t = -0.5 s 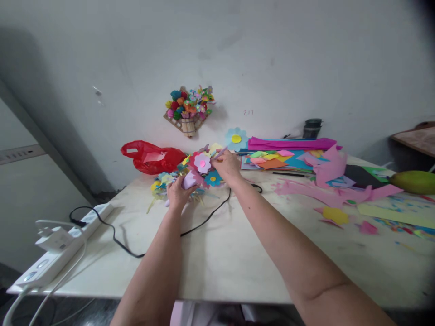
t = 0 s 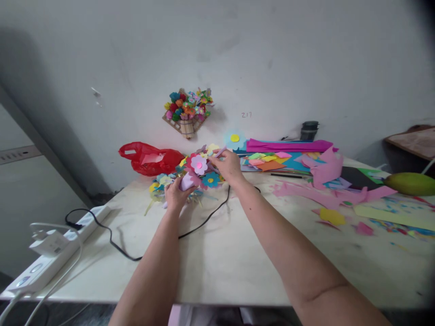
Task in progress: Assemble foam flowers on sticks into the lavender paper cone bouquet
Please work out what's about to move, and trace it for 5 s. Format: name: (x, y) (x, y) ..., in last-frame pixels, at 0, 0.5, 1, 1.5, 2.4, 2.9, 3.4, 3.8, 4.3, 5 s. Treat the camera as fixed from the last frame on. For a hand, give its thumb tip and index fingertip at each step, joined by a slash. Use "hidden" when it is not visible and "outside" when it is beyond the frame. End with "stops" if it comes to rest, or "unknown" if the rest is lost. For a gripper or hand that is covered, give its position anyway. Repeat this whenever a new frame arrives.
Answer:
pale blue foam flower with yellow center on a stick: (235, 139) (229, 142) (232, 143) (227, 143) (222, 146) (221, 146) stops
right hand: (209, 157)/(211, 157) (208, 157)/(211, 161) (210, 155)/(215, 165) (208, 157)/(208, 164) (205, 160)/(209, 170) (204, 160)/(209, 171) (204, 160)/(209, 165) (206, 159)/(209, 166) stops

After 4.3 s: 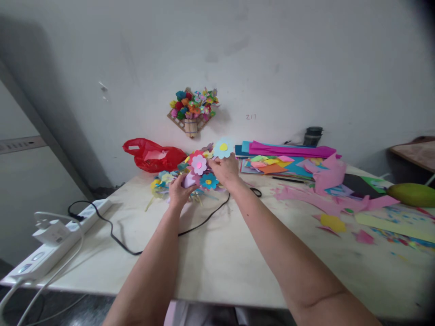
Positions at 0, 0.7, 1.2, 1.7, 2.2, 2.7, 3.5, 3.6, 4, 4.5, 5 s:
pale blue foam flower with yellow center on a stick: (224, 148) (223, 147) (239, 131) (245, 128) (251, 125) (233, 135) (229, 145) (229, 145) (226, 148) (226, 147) (222, 149)
left hand: (197, 185)/(189, 176) (197, 184)/(189, 176) (196, 185)/(188, 176) (195, 184)/(188, 177) (196, 184)/(188, 177) (196, 185)/(187, 176) (197, 185)/(188, 176) (196, 184)/(188, 176) (196, 185)/(188, 176) (194, 184)/(186, 175) (189, 182)/(179, 175)
right hand: (208, 159)/(210, 166) (208, 160)/(210, 168) (220, 147)/(218, 153) (227, 144)/(224, 147) (230, 142)/(226, 143) (219, 148)/(219, 156) (213, 157)/(214, 160) (214, 157)/(215, 157) (213, 159)/(214, 155) (212, 159)/(217, 152) (245, 148)/(238, 141)

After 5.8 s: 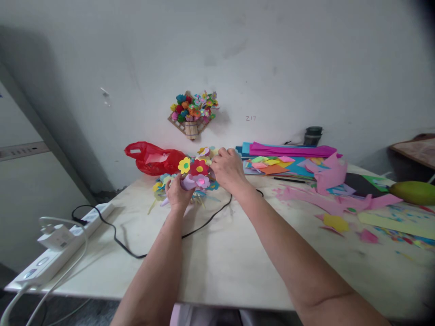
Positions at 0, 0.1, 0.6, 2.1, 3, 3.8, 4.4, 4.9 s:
right hand: (213, 165)/(212, 170) (213, 165)/(212, 171) (214, 168)/(213, 173) (213, 169)/(211, 175) (210, 169)/(210, 175) (208, 170)/(208, 173) stops

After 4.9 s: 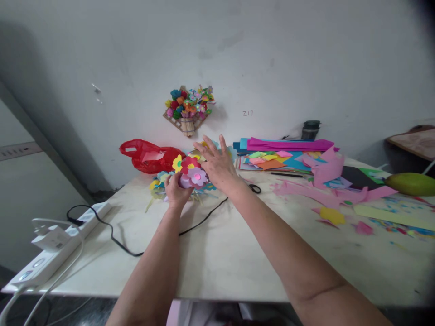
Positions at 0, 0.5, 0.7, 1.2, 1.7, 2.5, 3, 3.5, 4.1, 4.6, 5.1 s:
lavender paper cone bouquet of foam flowers: (190, 170) (191, 171) (191, 171) (192, 170) (194, 168) (194, 169) (193, 167) (189, 166) (183, 159) (182, 157) (187, 162)
pale blue foam flower with yellow center on a stick: (215, 149) (215, 149) (215, 149) (219, 158) (214, 145) (216, 144) (207, 150) (194, 162) hidden hidden (175, 129)
left hand: (193, 184)/(183, 173) (193, 184)/(184, 174) (192, 184)/(184, 174) (188, 184)/(180, 174) (192, 182)/(181, 173) (191, 182)/(182, 172) (192, 181)/(182, 172) (190, 180)/(180, 172) (185, 173)/(180, 171) stops
right hand: (201, 166)/(200, 168) (199, 167)/(199, 171) (199, 167)/(199, 170) (221, 142)/(222, 137) (221, 152)/(220, 157) (213, 152)/(216, 155) (206, 156)/(208, 161) (191, 168)/(193, 166) (220, 154)/(219, 149) (204, 172)/(203, 174) (188, 183)/(186, 183)

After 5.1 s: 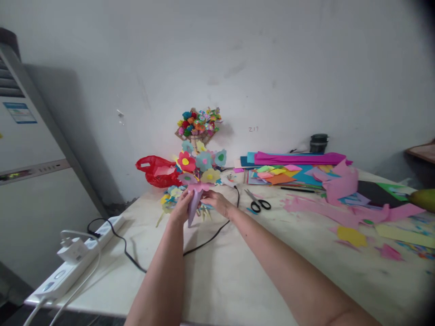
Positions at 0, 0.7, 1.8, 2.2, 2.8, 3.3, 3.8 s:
lavender paper cone bouquet of foam flowers: (198, 177) (208, 177) (217, 171) (218, 174) (182, 170) (173, 170) (164, 170)
pale blue foam flower with yellow center on a stick: (188, 148) (210, 147) (225, 138) (232, 145) (199, 148) (193, 148) (188, 147)
left hand: (194, 190)/(196, 190) (206, 201)/(204, 187) (215, 198)/(208, 193) (221, 199)/(215, 193) (195, 189)/(187, 189) unknown
right hand: (199, 199)/(196, 198) (200, 196)/(202, 192) (209, 188)/(210, 182) (214, 190)/(210, 190) (214, 201)/(210, 201) (194, 211)/(202, 196) (196, 204)/(197, 196)

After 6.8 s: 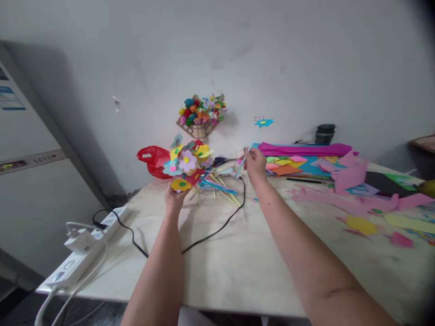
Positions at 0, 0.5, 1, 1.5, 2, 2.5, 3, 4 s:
lavender paper cone bouquet of foam flowers: hidden (191, 169) (199, 174) (201, 174) stops
pale blue foam flower with yellow center on a stick: hidden (209, 154) (214, 143) (214, 143) (220, 147) stops
bright blue foam flower with yellow center on a stick: (263, 123) (276, 123) (278, 123) (282, 122) (264, 125) (246, 131) (244, 136) (238, 146)
right hand: (245, 148)/(244, 151) (254, 141)/(249, 146) (250, 138)/(246, 146) (246, 137)/(244, 146) (232, 147)/(234, 156) (223, 155)/(226, 162) (221, 158)/(223, 164) (217, 163)/(219, 170)

